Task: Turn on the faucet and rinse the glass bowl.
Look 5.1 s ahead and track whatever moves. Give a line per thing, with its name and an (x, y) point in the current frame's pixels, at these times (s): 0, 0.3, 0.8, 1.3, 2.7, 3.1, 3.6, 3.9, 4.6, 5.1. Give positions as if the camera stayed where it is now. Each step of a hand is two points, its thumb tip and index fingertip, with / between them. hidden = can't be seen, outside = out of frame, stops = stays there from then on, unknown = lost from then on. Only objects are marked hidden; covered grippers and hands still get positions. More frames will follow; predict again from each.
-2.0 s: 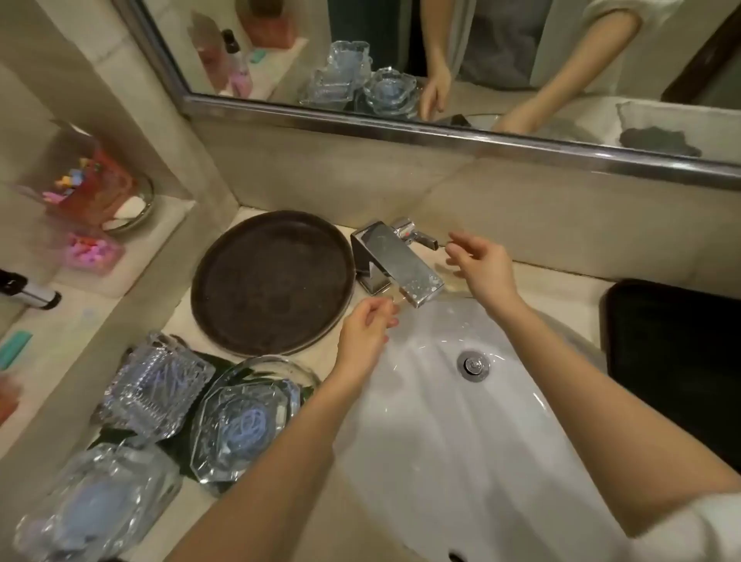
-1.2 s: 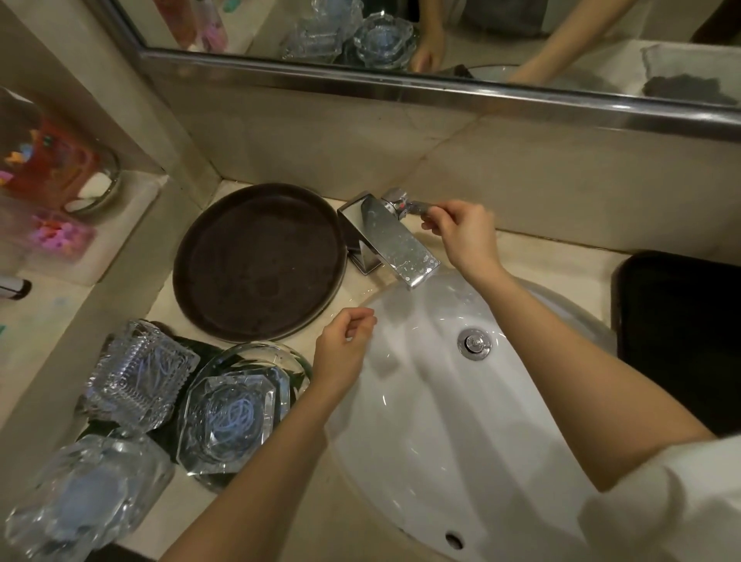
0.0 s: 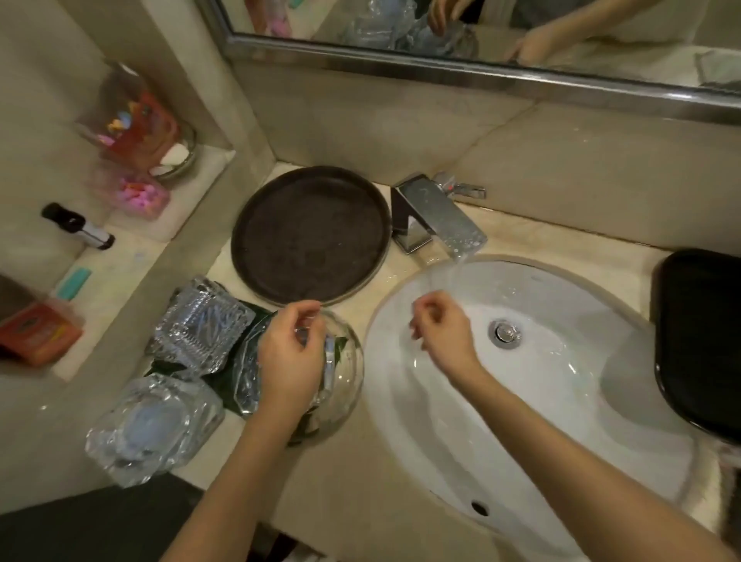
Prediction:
small clear faceted glass bowl: (278, 369) (287, 369) (335, 346) (468, 313) (462, 307) (459, 299) (445, 309) (461, 298) (466, 296) (455, 297)
left hand: (317, 316)/(319, 303) (255, 369)/(233, 355) (302, 350)/(293, 353) (447, 297)/(452, 301) (456, 300)/(456, 302) (440, 295)/(441, 286) (451, 285)/(464, 300) (457, 288)/(471, 295) (490, 311)/(456, 280) (426, 288)/(434, 306)
right hand: (419, 307)/(416, 306) (320, 347)/(319, 359) (371, 326)/(375, 303) (493, 295)/(489, 284) (466, 300)/(474, 291) (477, 295)/(474, 291) (437, 327)/(436, 290) (470, 285)/(484, 269) (500, 288)/(486, 282) (476, 292)/(461, 295)

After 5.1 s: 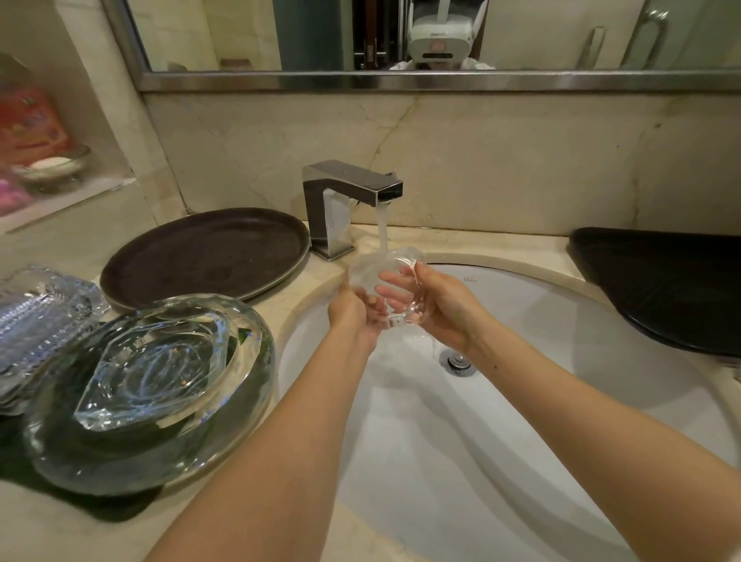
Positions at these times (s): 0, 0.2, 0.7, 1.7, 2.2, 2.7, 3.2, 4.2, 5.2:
left hand: (355, 289)/(364, 295) (353, 278)/(370, 284) (359, 273)/(370, 292) (381, 285)/(398, 295) (361, 277)/(365, 274) (381, 280)/(382, 274) (382, 279)/(381, 277) (383, 280)/(387, 273) (369, 273)/(382, 276)
right hand: (407, 264)/(392, 270) (395, 299)/(395, 276) (408, 283)/(391, 274) (390, 333)/(377, 279) (389, 310)/(372, 288) (412, 283)/(398, 285) (410, 301)/(412, 303) (406, 291)/(406, 286) (366, 306)/(354, 277)

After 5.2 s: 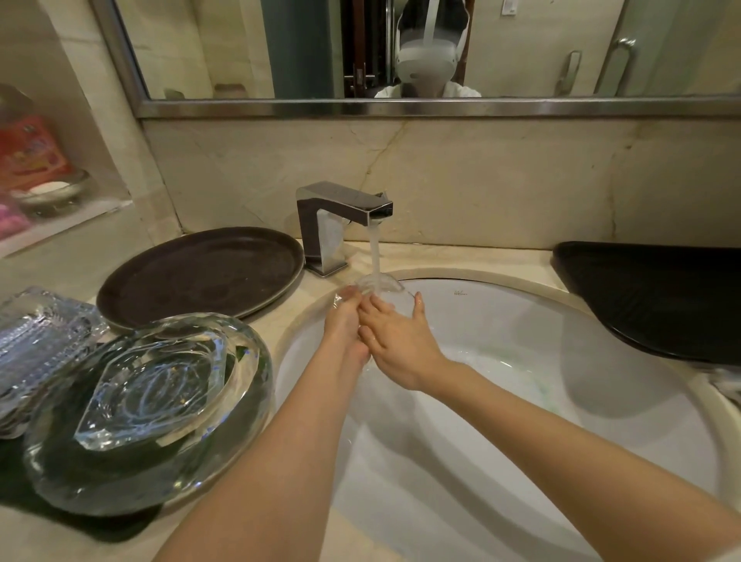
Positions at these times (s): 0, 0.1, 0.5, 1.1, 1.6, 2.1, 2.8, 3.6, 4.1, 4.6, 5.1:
small clear faceted glass bowl: (376, 304) (378, 305) (379, 306) (379, 305) (380, 317) (387, 309) (392, 300) (378, 312) (373, 311) (439, 327) (471, 345)
left hand: (362, 289)/(375, 291) (366, 290)/(375, 289) (367, 292)/(370, 294) (372, 287)/(368, 284) (367, 266)/(395, 298) (372, 279)/(397, 289) (370, 289)/(386, 321) (360, 274)/(398, 307) (370, 296)/(376, 293) (416, 324)/(450, 306) (429, 364)/(463, 330)
right hand: (360, 321)/(347, 293) (365, 323)/(358, 292) (360, 328)/(354, 322) (388, 300)/(398, 285) (396, 327)/(375, 295) (393, 291)/(399, 268) (401, 300)/(400, 278) (380, 322)/(377, 314) (380, 319)/(399, 323) (458, 334)/(448, 333) (526, 359)/(496, 330)

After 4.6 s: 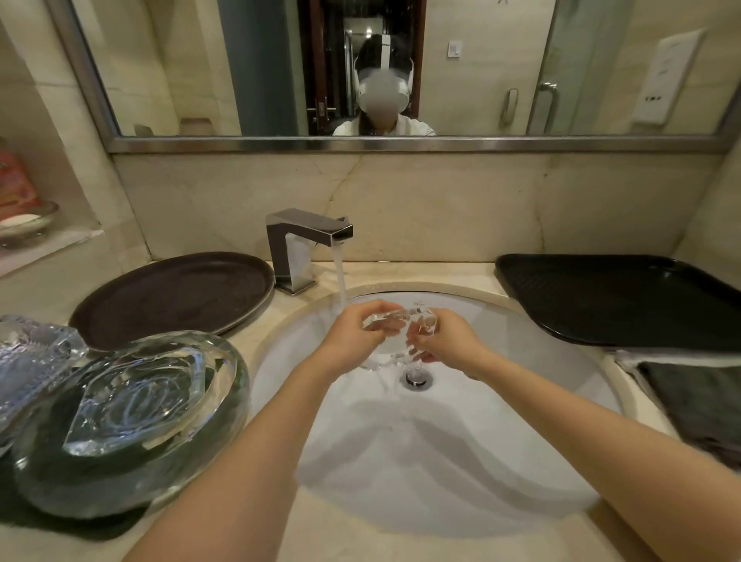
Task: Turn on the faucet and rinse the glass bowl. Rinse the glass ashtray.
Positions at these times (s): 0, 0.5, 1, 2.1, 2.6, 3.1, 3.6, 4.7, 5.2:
small clear faceted glass bowl: (399, 334) (427, 347) (549, 356) outside outside hidden hidden hidden hidden
clear square glass ashtray with cut corners: (134, 402) (134, 402) (134, 402) (134, 402) (134, 402) (134, 402) (146, 395) (363, 315) (367, 330)
left hand: (377, 331)/(405, 312) (390, 364)/(417, 332) (540, 327)/(533, 330) outside (465, 324)/(464, 314) (138, 348)/(128, 332) (152, 361)/(146, 351) (338, 321)/(351, 303) (350, 314)/(349, 314)
right hand: (416, 338)/(407, 337) (468, 352)/(443, 330) (600, 360)/(591, 338) outside (470, 328)/(461, 334) (209, 343)/(211, 349) (192, 349)/(193, 347) (390, 301)/(387, 278) (365, 308)/(369, 278)

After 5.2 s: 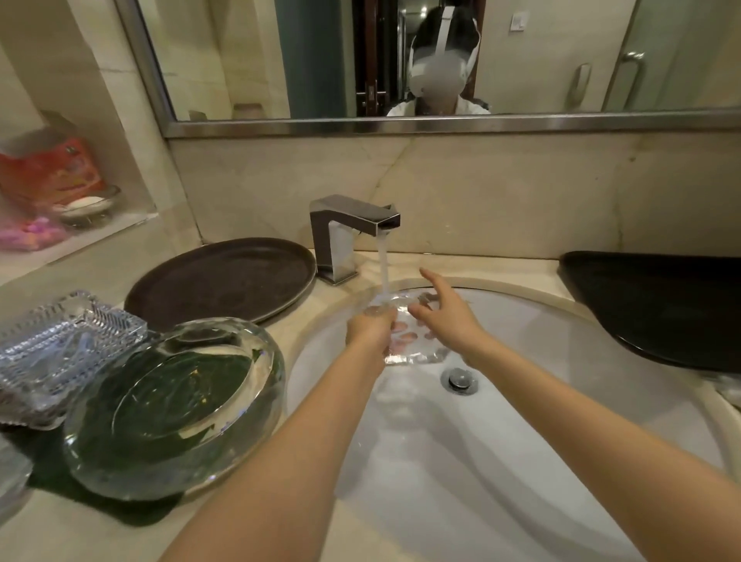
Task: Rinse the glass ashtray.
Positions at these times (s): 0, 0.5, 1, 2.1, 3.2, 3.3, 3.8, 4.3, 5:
clear square glass ashtray with cut corners: (411, 328) (398, 335) (401, 336) (399, 321) (412, 329) (406, 323) (401, 323) (389, 321) (399, 329)
left hand: (393, 309)/(392, 309) (378, 297)/(386, 308) (375, 299)/(386, 306) (384, 313)/(384, 309) (389, 294)/(396, 314) (375, 291)/(387, 307) (399, 309)/(385, 317) (369, 299)/(372, 308) (393, 303)/(384, 311)
right hand: (410, 303)/(416, 271) (394, 302)/(388, 308) (396, 304)/(386, 305) (405, 300)/(405, 307) (403, 298)/(426, 312) (404, 298)/(414, 307) (411, 300)/(410, 313) (410, 298)/(395, 311) (399, 308)/(397, 300)

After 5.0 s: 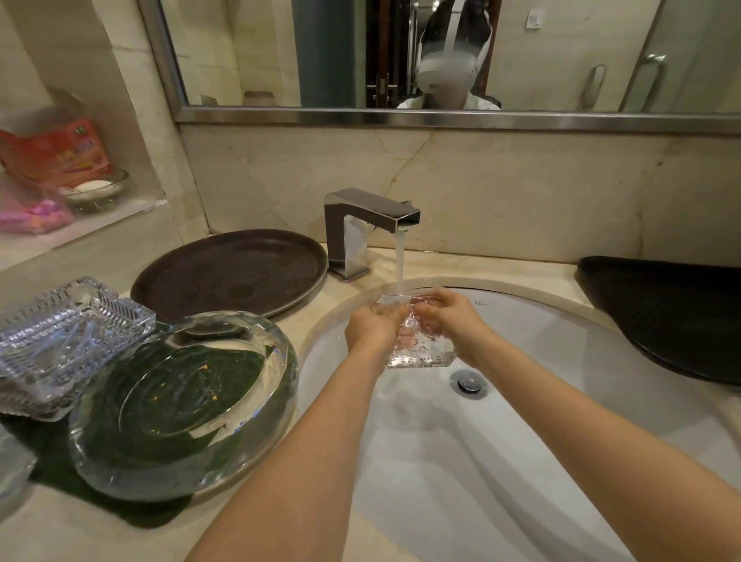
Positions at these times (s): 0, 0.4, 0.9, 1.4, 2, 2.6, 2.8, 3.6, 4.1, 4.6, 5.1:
clear square glass ashtray with cut corners: (415, 330) (427, 326) (417, 327) (405, 309) (385, 321) (399, 315) (399, 315) (394, 312) (399, 314) (392, 306) (406, 312)
left hand: (408, 303)/(398, 311) (396, 285)/(406, 310) (387, 272)/(400, 295) (396, 274)/(417, 303) (367, 283)/(402, 290) (397, 293)/(386, 310) (385, 288)/(390, 317) (389, 306)/(405, 303) (388, 299)/(400, 307) (391, 300)/(379, 290) (394, 297)/(395, 296)
right hand: (413, 308)/(411, 300) (413, 297)/(419, 293) (409, 284)/(406, 293) (419, 286)/(410, 270) (375, 302)/(373, 278) (421, 299)/(409, 296) (416, 298)/(412, 300) (420, 340)/(400, 319) (385, 345)/(391, 292) (399, 339)/(377, 325) (428, 307)/(428, 282)

